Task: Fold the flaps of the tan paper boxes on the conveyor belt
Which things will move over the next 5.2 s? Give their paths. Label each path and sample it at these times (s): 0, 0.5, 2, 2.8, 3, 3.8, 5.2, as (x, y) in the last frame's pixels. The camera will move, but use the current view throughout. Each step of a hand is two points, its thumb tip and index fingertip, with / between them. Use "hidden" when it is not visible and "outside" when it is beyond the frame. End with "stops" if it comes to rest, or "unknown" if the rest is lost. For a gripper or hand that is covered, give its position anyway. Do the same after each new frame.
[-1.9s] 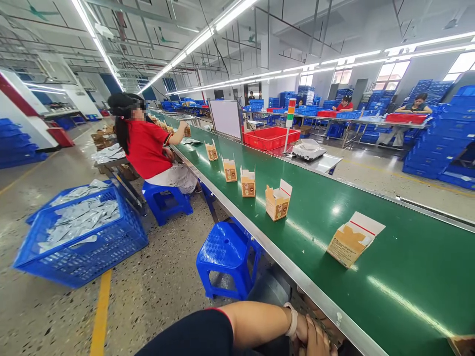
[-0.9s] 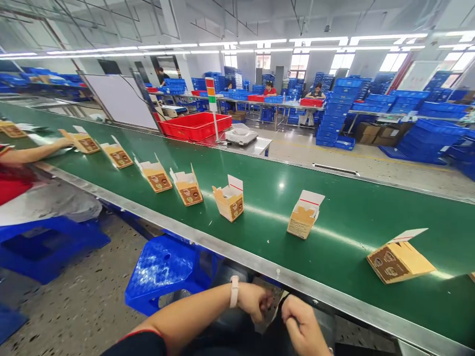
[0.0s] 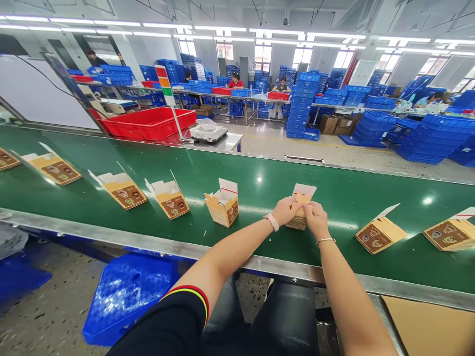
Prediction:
tan paper box: (299, 212) (310, 216) (372, 222) stops
tan paper box: (223, 207) (223, 207) (244, 201) (292, 219) (297, 219) (352, 237) (352, 237)
left hand: (301, 206)/(299, 206) (315, 212)/(312, 205) outside/(293, 339) (291, 221)/(295, 224) (296, 213)/(296, 216) (249, 204)/(240, 192) (233, 199)/(226, 191)
right hand: (304, 206)/(303, 212) (313, 206)/(318, 206) (252, 206)/(256, 191) (303, 217)/(295, 213) (303, 213)/(308, 214) (277, 237)/(286, 218) (271, 228)/(283, 215)

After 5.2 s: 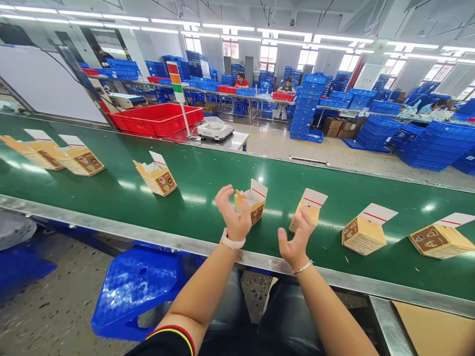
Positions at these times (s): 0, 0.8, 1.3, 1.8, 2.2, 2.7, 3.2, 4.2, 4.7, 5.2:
tan paper box: (253, 205) (271, 212) (282, 211) stops
tan paper box: (157, 177) (157, 177) (157, 177) (223, 201) (243, 212) (265, 215) (276, 218) (426, 246) stops
left hand: (244, 198)/(237, 190) (274, 207)/(267, 198) (215, 183)/(182, 179) (238, 203)/(222, 190) (245, 214)/(250, 200) (266, 209)/(264, 208) (276, 211)/(271, 205) (281, 276)/(275, 271) (298, 292)/(278, 285) (300, 273)/(277, 273)
right hand: (280, 228)/(293, 216) (272, 204)/(280, 203) (286, 219)/(300, 214) (243, 225)/(245, 205) (254, 221)/(250, 206) (271, 209)/(274, 210) (276, 209)/(286, 206) (315, 254)/(303, 264) (318, 258)/(301, 266) (308, 259)/(295, 255)

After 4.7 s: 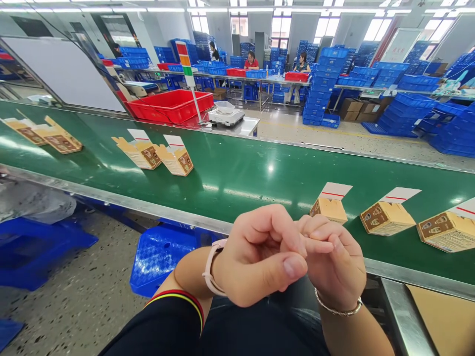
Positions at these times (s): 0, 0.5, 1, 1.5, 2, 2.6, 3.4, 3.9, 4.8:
left hand: (316, 259)/(294, 256) (318, 244)/(292, 247) (289, 212)/(268, 222) (271, 212)/(261, 221) (272, 255)/(277, 254) (270, 265)/(274, 255) (263, 258)/(253, 255) (262, 257)/(254, 258) (252, 207)/(239, 204)
right hand: (334, 237)/(316, 244) (322, 239)/(309, 234) (298, 249)/(276, 251) (295, 244)/(288, 255) (263, 274)/(247, 259) (251, 284)/(236, 267) (265, 251)/(258, 246) (269, 246)/(264, 242) (304, 195)/(300, 203)

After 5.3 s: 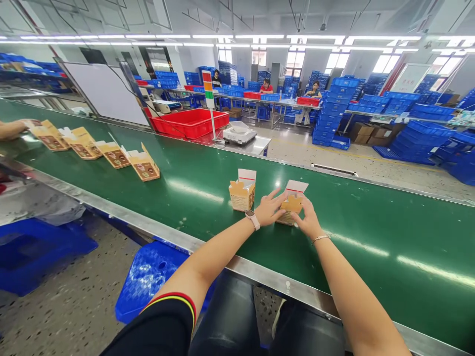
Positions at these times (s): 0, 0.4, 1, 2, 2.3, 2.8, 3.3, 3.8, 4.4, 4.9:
tan paper box: (290, 207) (297, 211) (312, 216) (470, 272) stops
tan paper box: (242, 194) (242, 194) (242, 194) (242, 194) (242, 194) (242, 194) (242, 194) (329, 224) (348, 229) (360, 234)
left hand: (285, 211)/(290, 198) (297, 205)/(297, 205) (308, 201)/(301, 198) unknown
right hand: (289, 212)/(292, 201) (301, 203)/(304, 211) (333, 204)/(330, 209) (352, 276)/(349, 316) (364, 296)/(358, 313) (348, 286)/(351, 299) (305, 273)/(296, 280) (335, 226)/(340, 215) (346, 228)/(341, 229) (351, 224)/(362, 226)

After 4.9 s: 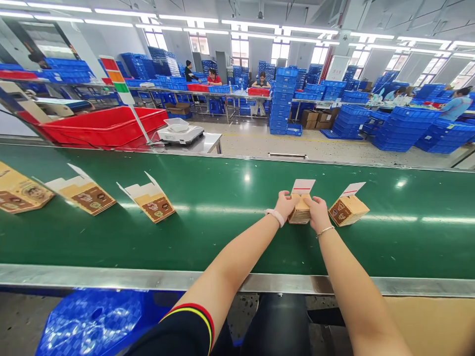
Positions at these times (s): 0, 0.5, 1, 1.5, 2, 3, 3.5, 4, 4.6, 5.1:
tan paper box: (301, 208) (312, 216) (312, 216) (312, 216) (312, 216) (312, 216) (312, 216) (312, 216) hidden hidden
tan paper box: (152, 202) (152, 202) (190, 197) (226, 213) (240, 214) (329, 243) stops
left hand: (298, 201)/(288, 193) (269, 196)/(257, 185) (201, 199)/(181, 184) (227, 206)/(226, 204) (237, 200)/(235, 197) (217, 310)/(220, 310) (218, 324)/(229, 311) (228, 310)/(238, 310) (227, 307)/(235, 324) (244, 286)/(249, 293)
right hand: (303, 199)/(312, 199) (334, 200)/(340, 202) (232, 221)/(227, 207) (235, 203)/(236, 206) unknown

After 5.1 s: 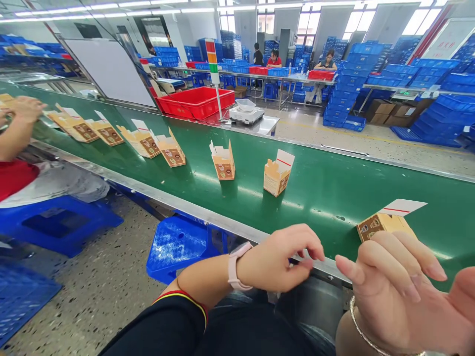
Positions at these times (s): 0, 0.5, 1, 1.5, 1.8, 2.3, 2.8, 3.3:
tan paper box: (277, 177) (277, 177) (301, 185) (312, 189) (319, 188) (335, 189) stops
tan paper box: (223, 162) (223, 162) (223, 162) (223, 162) (223, 162) (223, 162) (278, 175) (291, 185)
left hand: (311, 261)/(318, 267) (268, 192)/(269, 184) (297, 185)/(300, 187) (310, 188)/(305, 180) (302, 182)/(300, 181) (249, 175)/(246, 167) (281, 183)/(274, 162) (292, 184)/(288, 179)
right hand: outside/(429, 277) (329, 194)/(328, 198) (303, 186)/(300, 189) (313, 188)/(321, 185) (319, 187)/(323, 182) (335, 184)/(344, 181) (280, 197)/(282, 180) (298, 188)/(299, 194)

